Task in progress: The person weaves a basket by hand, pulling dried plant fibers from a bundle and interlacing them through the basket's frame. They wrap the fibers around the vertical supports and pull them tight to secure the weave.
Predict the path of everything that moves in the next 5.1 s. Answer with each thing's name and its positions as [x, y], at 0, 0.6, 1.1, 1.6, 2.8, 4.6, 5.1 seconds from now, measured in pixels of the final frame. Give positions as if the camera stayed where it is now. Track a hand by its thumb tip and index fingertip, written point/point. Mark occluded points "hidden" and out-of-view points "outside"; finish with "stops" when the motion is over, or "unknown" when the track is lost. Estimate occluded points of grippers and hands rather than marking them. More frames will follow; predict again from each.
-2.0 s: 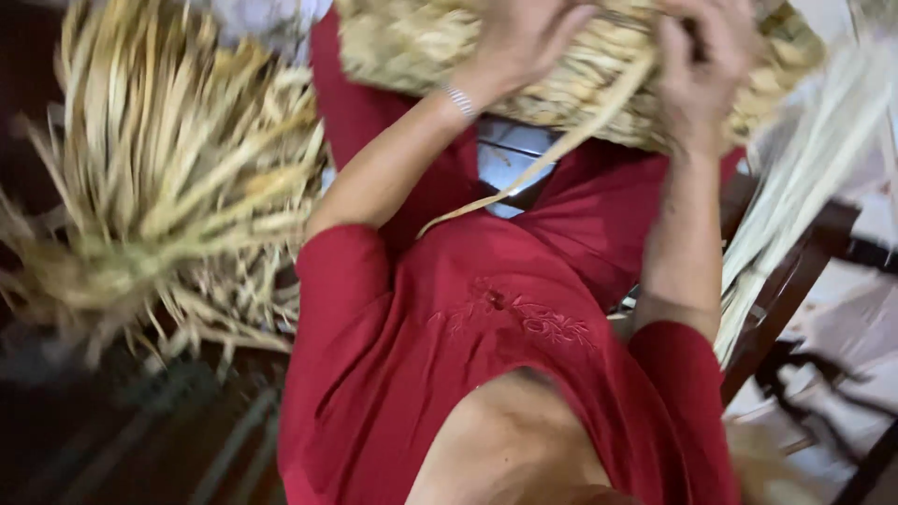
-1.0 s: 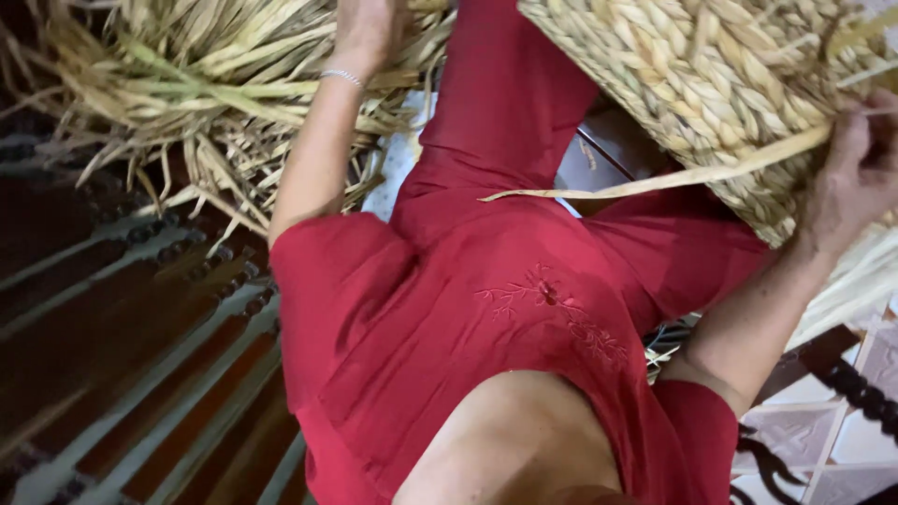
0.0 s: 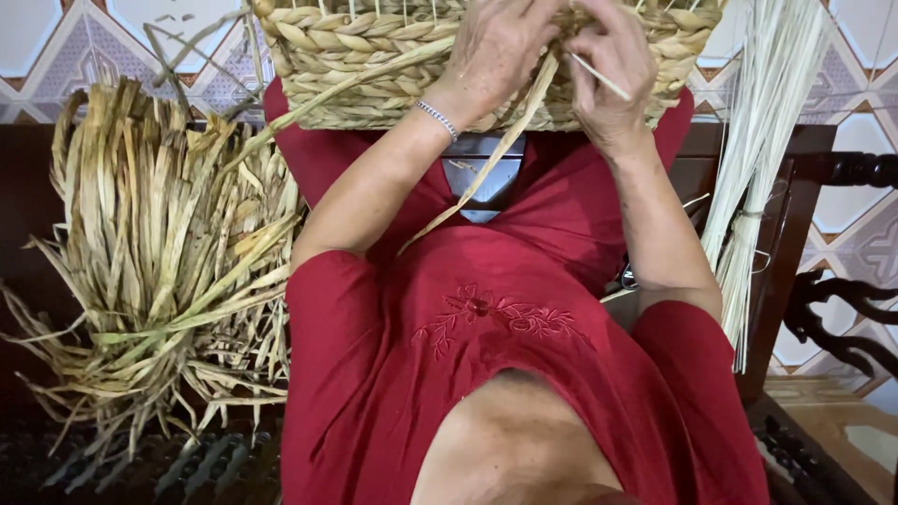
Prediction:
woven basket: [491, 59] [494, 63] [495, 70] [505, 67] stops
pale dried fiber strand: [502, 146] [519, 80] [535, 18] [536, 35] hidden hidden hidden
long greenish dried fiber strand: [344, 87] [343, 96] [343, 103] [357, 117] hidden [413, 82] [372, 65]
left hand: [555, 25]/outside [519, 106]/[543, 75] [518, 20]/[504, 9] unknown

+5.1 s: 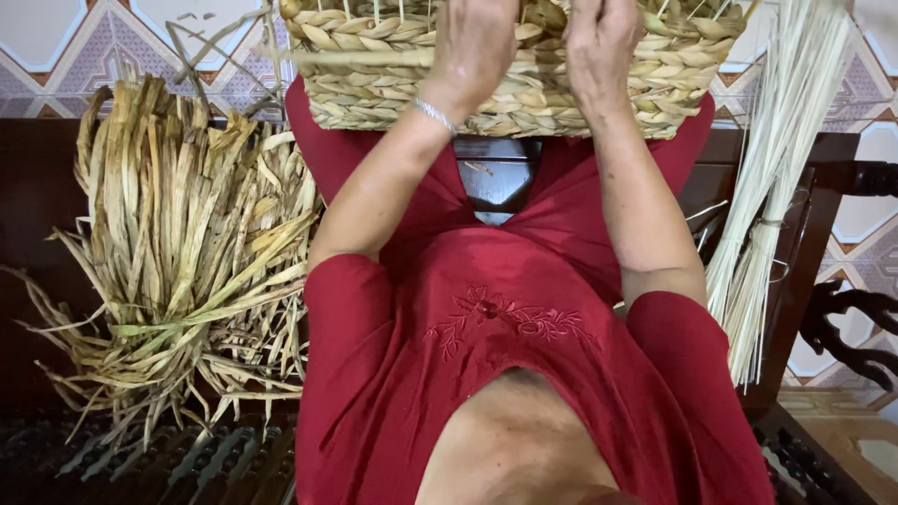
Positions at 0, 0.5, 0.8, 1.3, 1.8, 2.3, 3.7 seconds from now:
pale dried fiber strand: hidden hidden hidden [485, 63] [447, 90] [440, 93] [419, 102]
long greenish dried fiber strand: [379, 59] [491, 18] [502, 19] [466, 34] [436, 53] [414, 51] [386, 51]
left hand: [496, 13]/[505, 12] [482, 39]/[470, 25] [485, 9]/[481, 18] [446, 53]/[430, 36] [353, 62]/[358, 76] [303, 75]/[310, 72] [317, 81]/[278, 52]
right hand: outside/[578, 11] outside/[569, 13] [540, 11]/[559, 9] [527, 6]/outside outside [535, 2]/outside [520, 31]/[511, 23]

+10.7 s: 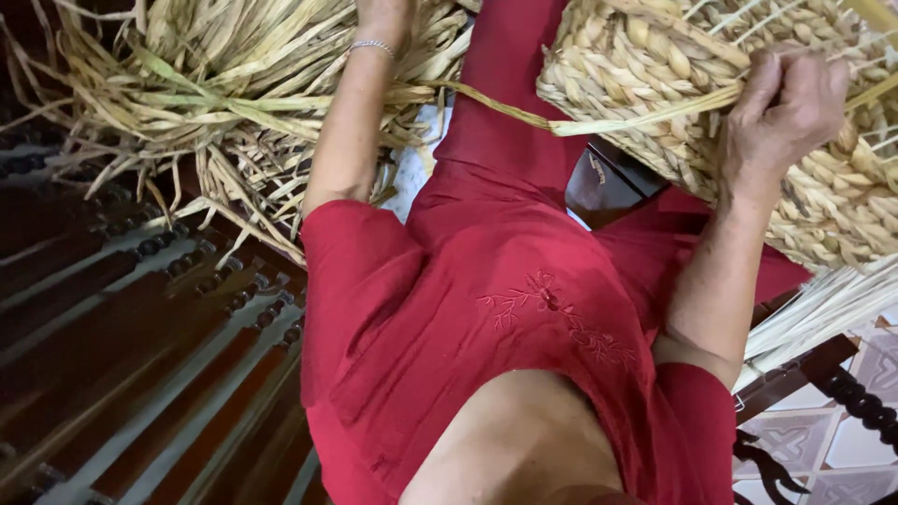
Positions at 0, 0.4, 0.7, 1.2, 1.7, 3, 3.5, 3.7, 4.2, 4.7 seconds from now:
woven basket: [744, 112] [767, 131] [799, 131] [798, 143] [813, 150] [822, 153] [801, 150] [807, 151] [824, 153] [790, 144]
long greenish dried fiber strand: [617, 123] [642, 115] hidden hidden hidden hidden hidden hidden hidden hidden
tan dried fiber strand: hidden hidden outside [519, 14] [511, 11] [699, 13] [675, 31] [629, 31] [508, 30] [574, 23]
right hand: [776, 72]/[766, 70] [781, 74]/[786, 63] [766, 81]/[773, 76] [780, 53]/[793, 58] [779, 58]/[776, 36] [761, 50]/[765, 38] [758, 27]/[773, 39] unknown

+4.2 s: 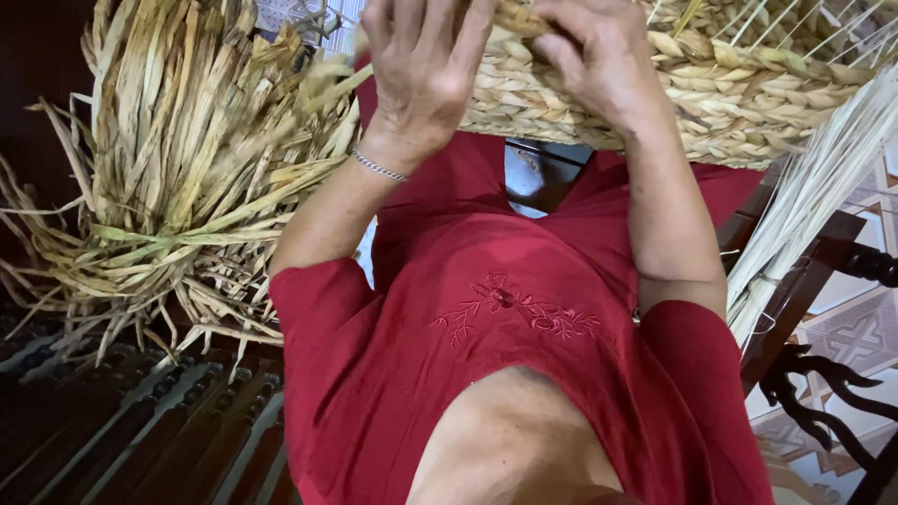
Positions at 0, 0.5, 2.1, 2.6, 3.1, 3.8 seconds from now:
tan dried fiber strand: [344, 87] [426, 51] [448, 27] [387, 34] [423, 58] [458, 106]
left hand: [469, 20]/outside [526, 7]/[523, 6] [460, 108]/[450, 64] [474, 58]/[483, 26] [507, 5]/[507, 7] [423, 9]/outside
right hand: [541, 39]/[536, 7] [571, 23]/[573, 9] unknown

